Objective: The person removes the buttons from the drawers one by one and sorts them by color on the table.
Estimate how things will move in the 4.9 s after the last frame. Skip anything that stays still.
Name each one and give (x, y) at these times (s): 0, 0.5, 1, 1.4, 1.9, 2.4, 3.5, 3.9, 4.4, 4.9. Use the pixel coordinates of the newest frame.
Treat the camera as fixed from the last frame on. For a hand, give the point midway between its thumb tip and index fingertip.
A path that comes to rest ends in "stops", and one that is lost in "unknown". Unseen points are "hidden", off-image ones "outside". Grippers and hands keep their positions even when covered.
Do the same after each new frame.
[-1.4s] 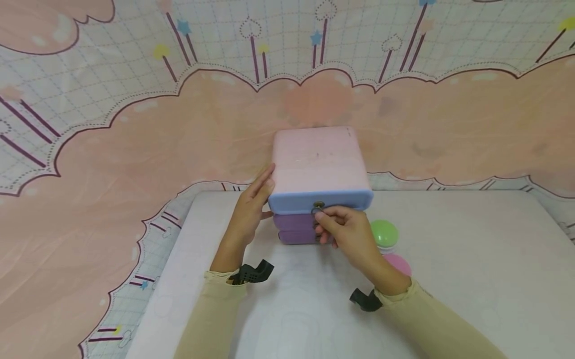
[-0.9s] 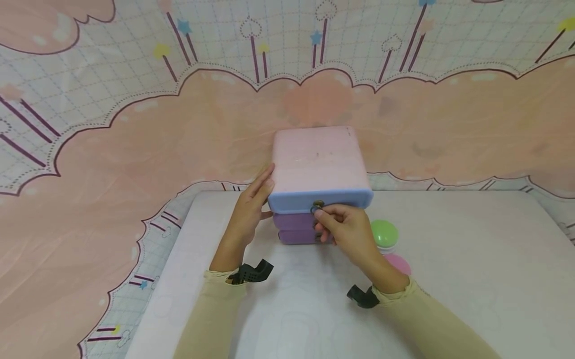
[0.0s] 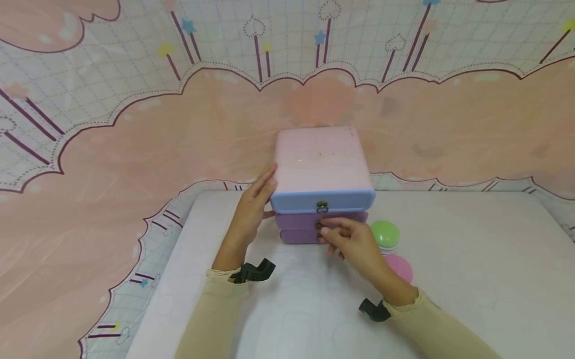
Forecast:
purple drawer: (315, 220) (315, 220) (321, 220) (322, 225) (322, 231) (324, 242) (323, 250) stops
right hand: (315, 226) (314, 233) (314, 235) (314, 241) (316, 251) (319, 265) (318, 283) (320, 282) (329, 282) (343, 269)

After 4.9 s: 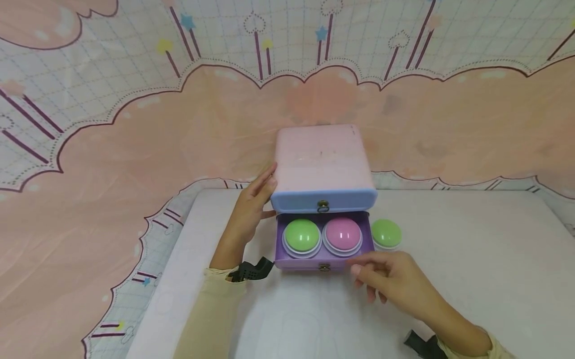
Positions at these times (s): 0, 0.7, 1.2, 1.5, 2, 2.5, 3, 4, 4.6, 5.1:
pink dome button: (342, 235) (342, 235) (342, 235) (342, 235) (340, 236) (342, 235) (342, 235) (348, 235) (363, 231) (395, 230)
right hand: (344, 269) (345, 234) (332, 234) (327, 234) (329, 238) (329, 236) (330, 235) (337, 234) (354, 229) (387, 227)

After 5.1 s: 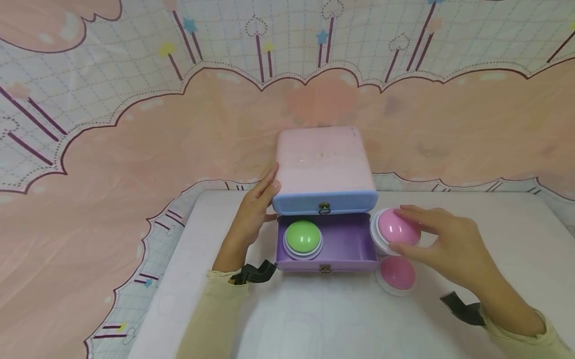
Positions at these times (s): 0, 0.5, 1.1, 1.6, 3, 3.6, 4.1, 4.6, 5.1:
pink dome button: (396, 230) (429, 240) (438, 257) (441, 266) (439, 272) stops
right hand: (388, 229) (419, 238) (429, 255) (432, 264) (428, 270) (428, 271) (427, 269) (409, 254) (365, 237)

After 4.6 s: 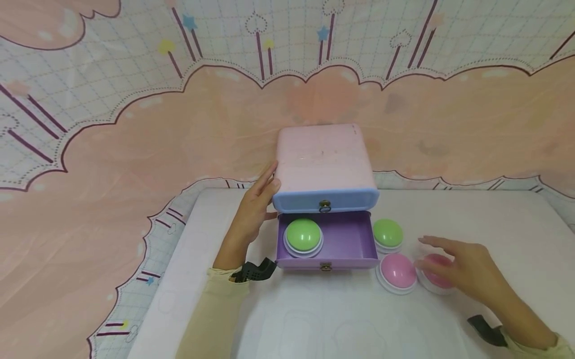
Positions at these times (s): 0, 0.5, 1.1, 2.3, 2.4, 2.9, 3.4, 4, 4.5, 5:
green dome button: (304, 237) (304, 237) (304, 237) (302, 237) (302, 237) (304, 238) (312, 238) (327, 236) (339, 232) (350, 231)
right hand: (410, 252) (366, 236) (309, 235) (288, 235) (288, 236) (291, 237) (300, 235) (314, 232) (326, 230) (338, 229)

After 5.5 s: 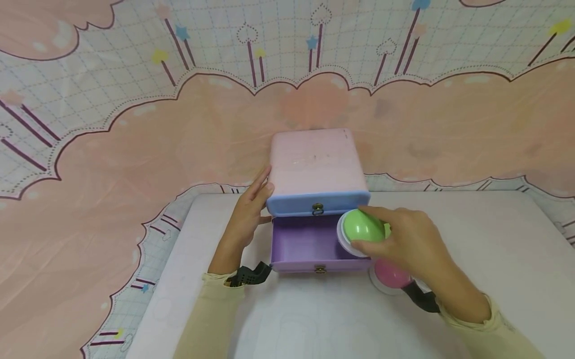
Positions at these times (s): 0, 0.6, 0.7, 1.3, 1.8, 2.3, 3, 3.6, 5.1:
green dome button: (362, 230) (388, 227) (392, 225) (411, 218) (421, 220) (426, 226) (418, 232) stops
right hand: (350, 228) (378, 223) (381, 222) (401, 215) (411, 215) (414, 221) (408, 228) (405, 230) (399, 229)

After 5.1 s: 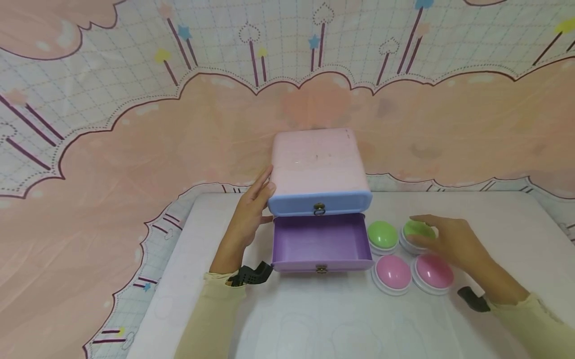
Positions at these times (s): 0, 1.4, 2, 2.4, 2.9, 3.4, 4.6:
right hand: (401, 229) (359, 264) (357, 252) (354, 243) (352, 240) (351, 239) (314, 260)

